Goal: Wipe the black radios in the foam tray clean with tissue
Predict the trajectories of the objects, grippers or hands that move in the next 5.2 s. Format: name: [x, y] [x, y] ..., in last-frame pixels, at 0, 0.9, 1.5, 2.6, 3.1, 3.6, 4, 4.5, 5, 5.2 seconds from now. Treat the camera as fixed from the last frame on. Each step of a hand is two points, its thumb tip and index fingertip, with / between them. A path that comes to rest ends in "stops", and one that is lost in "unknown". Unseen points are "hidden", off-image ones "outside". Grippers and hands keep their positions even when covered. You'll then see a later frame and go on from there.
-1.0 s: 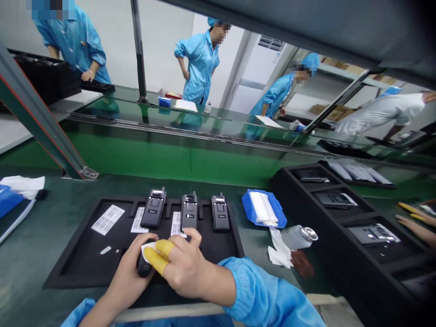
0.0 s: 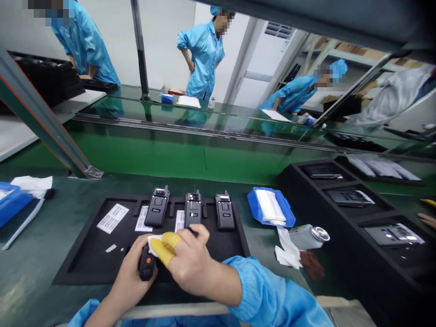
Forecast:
black radio: [146, 262] [139, 253] [124, 201] [121, 203] stops
black radio: [157, 207] [157, 207] [157, 207] [160, 255] [155, 257] [158, 257] [160, 257] [158, 258] [158, 206] [162, 202]
folded white tissue: [154, 243] [213, 237] [213, 236] [162, 243] [159, 244] [161, 239] [176, 234] [182, 231] [224, 231] [224, 229]
left hand: [152, 261]/[156, 241] [149, 252]/[146, 234] [135, 192]/[120, 187] [159, 263]/[166, 237] [159, 262]/[163, 239] [161, 262]/[163, 238] [157, 264]/[166, 237] [157, 264]/[163, 239] [168, 196]/[150, 182] [175, 194]/[161, 182]
right hand: [166, 249]/[156, 244] [228, 248]/[215, 242] [228, 248]/[216, 243] [178, 248]/[164, 244] [173, 255]/[161, 247] [173, 250]/[165, 244] [185, 239]/[179, 236] [193, 235]/[187, 236] [236, 243]/[227, 237] [235, 241]/[225, 232]

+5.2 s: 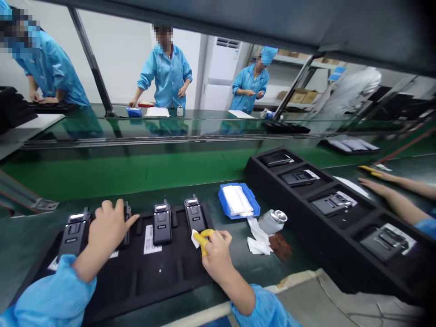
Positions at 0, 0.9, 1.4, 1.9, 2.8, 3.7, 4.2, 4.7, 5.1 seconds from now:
black radio: [162, 223] [153, 268] [153, 277] [151, 284] [151, 283] [157, 223] stops
black radio: [195, 216] [195, 216] [195, 216] [195, 216] [195, 216] [195, 216] [198, 222] [177, 254] [170, 260]
folded white tissue: [196, 238] [174, 246] [158, 257] [151, 269] [154, 266] [207, 242] [212, 248] [214, 251] [188, 243]
left hand: [140, 213]/[124, 203] [153, 277]/[161, 250] [154, 279]/[161, 256] [153, 281]/[160, 258] [156, 280]/[160, 258] [169, 208]/[156, 202] [207, 229]/[192, 198] [181, 281]/[182, 238] [173, 267]/[175, 236]
right hand: [208, 248]/[197, 240] [190, 253]/[174, 243] [172, 261]/[159, 258] [167, 271]/[155, 267] [167, 271]/[156, 263] [216, 246]/[206, 239] [218, 254]/[212, 249] [220, 257]/[214, 252] [203, 250]/[185, 240]

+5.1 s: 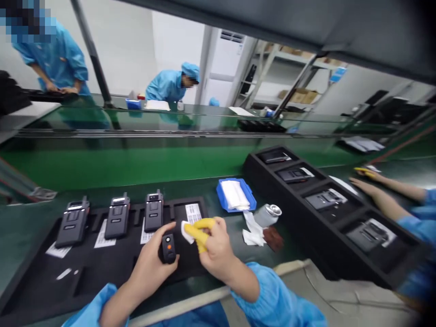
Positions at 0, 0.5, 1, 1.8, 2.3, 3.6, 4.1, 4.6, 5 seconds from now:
black radio: [168, 248] [169, 246] [169, 243] [170, 245] [171, 242] [179, 216] [199, 204] hidden hidden
folded white tissue: [187, 232] [171, 235] [176, 225] [168, 231] [182, 228] [204, 233] [244, 223] [274, 199] [254, 194]
left hand: [172, 255]/[174, 226] [172, 253]/[175, 229] [172, 251]/[172, 227] [174, 251]/[174, 231] [173, 250]/[173, 230] [183, 224]/[174, 201] [200, 192]/[188, 188] unknown
right hand: [201, 238]/[184, 229] [184, 242]/[171, 237] [186, 233]/[176, 230] [177, 242]/[174, 241] [191, 238]/[185, 238] [216, 245]/[207, 238] [258, 237]/[250, 234] [289, 214]/[280, 212] [268, 207]/[258, 204]

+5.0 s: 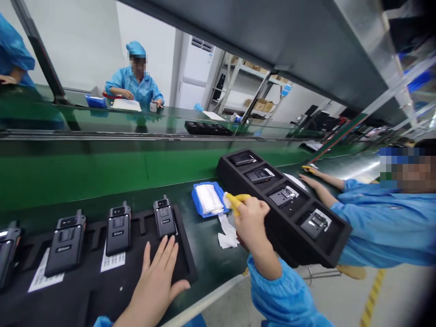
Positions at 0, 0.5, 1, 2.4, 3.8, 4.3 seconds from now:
folded white tissue: [227, 200] [160, 205] [162, 204] [159, 205] [199, 210] [243, 209]
left hand: [185, 279]/[180, 246] [186, 268]/[176, 239] [183, 266]/[176, 240] [181, 264]/[178, 240] [181, 261]/[176, 239] [138, 284]/[135, 257]
right hand: [240, 212]/[231, 209] [165, 209]/[163, 209] [168, 208]/[166, 210] [167, 208]/[166, 209] [209, 216]/[205, 218] [252, 217]/[248, 220]

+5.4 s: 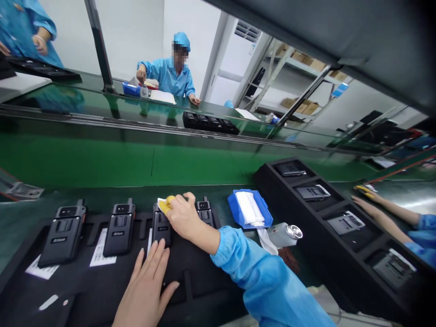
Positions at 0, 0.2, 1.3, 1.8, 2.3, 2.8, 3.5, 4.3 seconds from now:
folded white tissue: [161, 203] [168, 205] [157, 200] [179, 207] [168, 227] [169, 227] [188, 223] [114, 216]
left hand: [174, 279]/[171, 251] [174, 278]/[172, 252] [173, 278]/[171, 251] [173, 276]/[170, 252] [172, 275]/[169, 254] [171, 275]/[169, 255] [165, 284]/[164, 267] [135, 300]/[127, 265]
right hand: [166, 211]/[168, 213] [169, 213]/[170, 215] [164, 203]/[166, 205] [181, 214]/[181, 216] [170, 234]/[171, 234] [171, 235]/[173, 236] [194, 228]/[194, 232] [122, 219]/[125, 218]

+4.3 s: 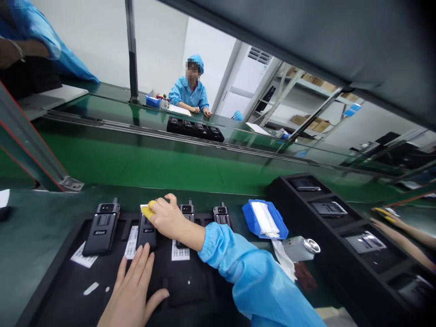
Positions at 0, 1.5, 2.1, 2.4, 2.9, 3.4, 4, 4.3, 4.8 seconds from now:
folded white tissue: [144, 210] [153, 204] [155, 224] [149, 230] [152, 232] [144, 206] [119, 212] [108, 212] [108, 208]
left hand: [164, 288]/[157, 255] [160, 282]/[156, 254] [166, 283]/[156, 254] [167, 283]/[157, 253] [166, 285]/[158, 251] [164, 281]/[156, 253] [115, 281]/[111, 256] stops
right hand: [151, 213]/[152, 213] [157, 206]/[157, 207] [159, 226]/[158, 225] [154, 236]/[155, 236] [156, 238]/[157, 237] [150, 213]/[153, 214] [122, 215]/[124, 215] [112, 217]/[116, 218] [111, 215]/[116, 216]

